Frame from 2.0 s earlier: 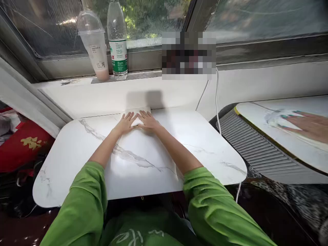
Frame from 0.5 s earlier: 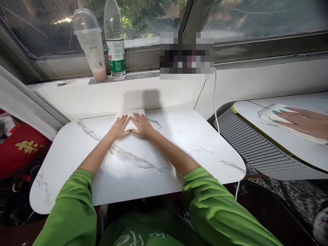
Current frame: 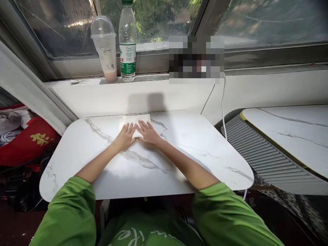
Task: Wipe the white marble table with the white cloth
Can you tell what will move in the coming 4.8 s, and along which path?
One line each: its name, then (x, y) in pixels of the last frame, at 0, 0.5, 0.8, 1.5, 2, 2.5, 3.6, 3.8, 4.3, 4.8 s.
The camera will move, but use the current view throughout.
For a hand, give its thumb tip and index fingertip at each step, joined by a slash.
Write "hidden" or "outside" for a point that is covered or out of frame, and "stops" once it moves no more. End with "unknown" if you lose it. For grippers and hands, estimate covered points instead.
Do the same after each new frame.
white folded cloth: (135, 126) (127, 166) (123, 151) (118, 123) (108, 165) (101, 148) (74, 170) (69, 170) (85, 129) (103, 138)
left hand: (135, 138)/(136, 127) (124, 185)/(130, 166) (120, 165)/(125, 148) (114, 133)/(116, 121) (101, 185)/(107, 163) (95, 164)/(98, 144) (61, 190)/(70, 169) (59, 192)/(63, 168) (84, 137)/(85, 126) (103, 151)/(104, 141)
right hand: (138, 138)/(136, 125) (129, 188)/(127, 163) (122, 167)/(124, 146) (116, 130)/(117, 119) (110, 184)/(107, 160) (95, 163)/(97, 143) (67, 194)/(71, 165) (59, 195)/(64, 165) (82, 136)/(85, 124) (103, 151)/(100, 136)

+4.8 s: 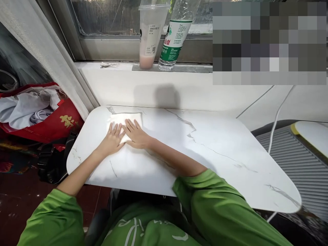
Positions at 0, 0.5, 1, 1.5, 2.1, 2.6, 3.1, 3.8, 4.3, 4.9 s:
white folded cloth: (125, 128) (159, 162) (168, 115) (187, 146) (208, 140) (206, 122) (263, 177) (231, 118) (242, 160) (229, 143)
left hand: (125, 141)/(126, 130) (162, 184)/(165, 162) (169, 123)/(170, 112) (194, 165)/(192, 146) (211, 155)/(213, 139) (207, 136)/(207, 123) (283, 209)/(278, 181) (235, 128)/(235, 117) (244, 184)/(243, 162) (238, 149)/(230, 136)
right hand: (125, 141)/(122, 125) (162, 182)/(157, 154) (169, 120)/(166, 108) (190, 161)/(186, 140) (207, 151)/(204, 131) (205, 134)/(199, 118) (277, 200)/(262, 169) (232, 127)/(223, 113) (242, 176)/(239, 153) (233, 146)/(227, 132)

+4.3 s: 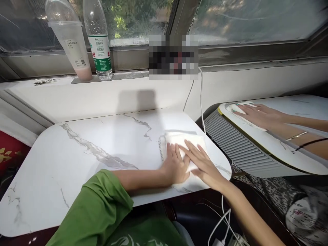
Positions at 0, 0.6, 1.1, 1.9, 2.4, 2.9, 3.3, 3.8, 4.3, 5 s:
white folded cloth: (184, 151) (175, 138) (155, 121) (147, 160) (133, 126) (132, 136) (130, 180) (116, 149) (110, 129) (88, 183)
left hand: (190, 173)/(186, 152) (180, 142)/(175, 131) (154, 120)/(153, 113) (146, 158)/(146, 145) (132, 124)/(134, 119) (131, 133)/(133, 124) (130, 185)/(134, 165) (116, 150)/(121, 139) (107, 127)/(112, 121) (81, 188)/(86, 168)
right hand: (188, 165)/(180, 145) (178, 139)/(173, 128) (155, 122)/(153, 113) (147, 160)/(140, 143) (133, 124)/(127, 116) (132, 132)/(131, 122) (127, 201)/(123, 164) (112, 161)/(112, 137) (103, 136)/(104, 119) (77, 211)/(72, 174)

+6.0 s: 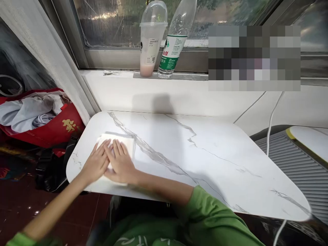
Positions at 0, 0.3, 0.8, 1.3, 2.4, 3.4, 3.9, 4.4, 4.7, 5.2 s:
white folded cloth: (115, 157) (99, 163) (107, 123) (118, 137) (163, 130) (206, 166) (193, 128) (228, 159) (254, 171) (235, 133)
left hand: (109, 157)/(115, 144) (92, 165)/(97, 150) (104, 121)/(107, 115) (116, 138)/(116, 128) (166, 131)/(166, 120) (228, 191)/(226, 164) (203, 130)/(205, 122) (255, 173)/(253, 159) (286, 188)/(281, 170) (246, 137)/(247, 127)
right hand: (101, 172)/(105, 145) (86, 181)/(84, 153) (99, 128)/(98, 114) (113, 147)/(109, 129) (164, 125)/(156, 119) (210, 167)/(201, 152) (200, 117)/(191, 116) (240, 152)/(228, 143) (263, 162)/(249, 151) (238, 124)/(227, 121)

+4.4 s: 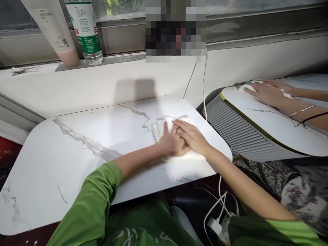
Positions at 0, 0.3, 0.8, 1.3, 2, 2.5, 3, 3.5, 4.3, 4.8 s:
white folded cloth: (173, 138) (192, 143) (178, 111) (188, 129) (184, 146) (153, 113) (151, 125) (147, 166) (126, 121) (128, 155)
left hand: (191, 145)/(191, 132) (212, 151)/(209, 135) (186, 113)/(186, 103) (200, 134)/(198, 120) (195, 148)/(195, 135) (155, 107)/(155, 101) (154, 120)/(153, 111) (151, 162)/(149, 146) (124, 116)/(126, 110) (127, 149)/(129, 138)
right hand: (179, 130)/(171, 123) (195, 134)/(187, 126) (178, 103)/(171, 101) (189, 122)/(180, 115) (188, 134)/(179, 127) (158, 101)/(153, 99) (156, 116)/(150, 110) (149, 160)/(146, 144) (128, 115)/(121, 109) (135, 147)/(125, 138)

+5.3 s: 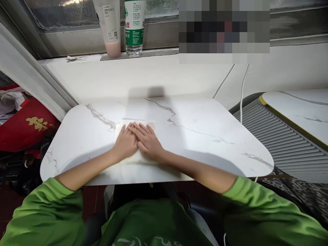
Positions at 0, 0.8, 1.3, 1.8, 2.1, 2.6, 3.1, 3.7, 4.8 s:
white folded cloth: (135, 142) (119, 135) (87, 151) (84, 119) (83, 119) (80, 138) (73, 175) (77, 141) (162, 158)
left hand: (138, 138)/(141, 126) (118, 130)/(121, 123) (85, 147)/(88, 135) (83, 113)/(87, 109) (82, 115)/(86, 110) (77, 146)/(80, 134) (61, 180)/(70, 165) (75, 135)/(79, 126) (164, 154)/(162, 138)
right hand: (137, 141)/(128, 128) (117, 135)/(118, 122) (84, 153)/(82, 137) (83, 115)/(81, 107) (82, 118)/(81, 108) (79, 141)/(76, 130) (64, 184)/(60, 162) (72, 143)/(73, 126) (165, 152)/(158, 135)

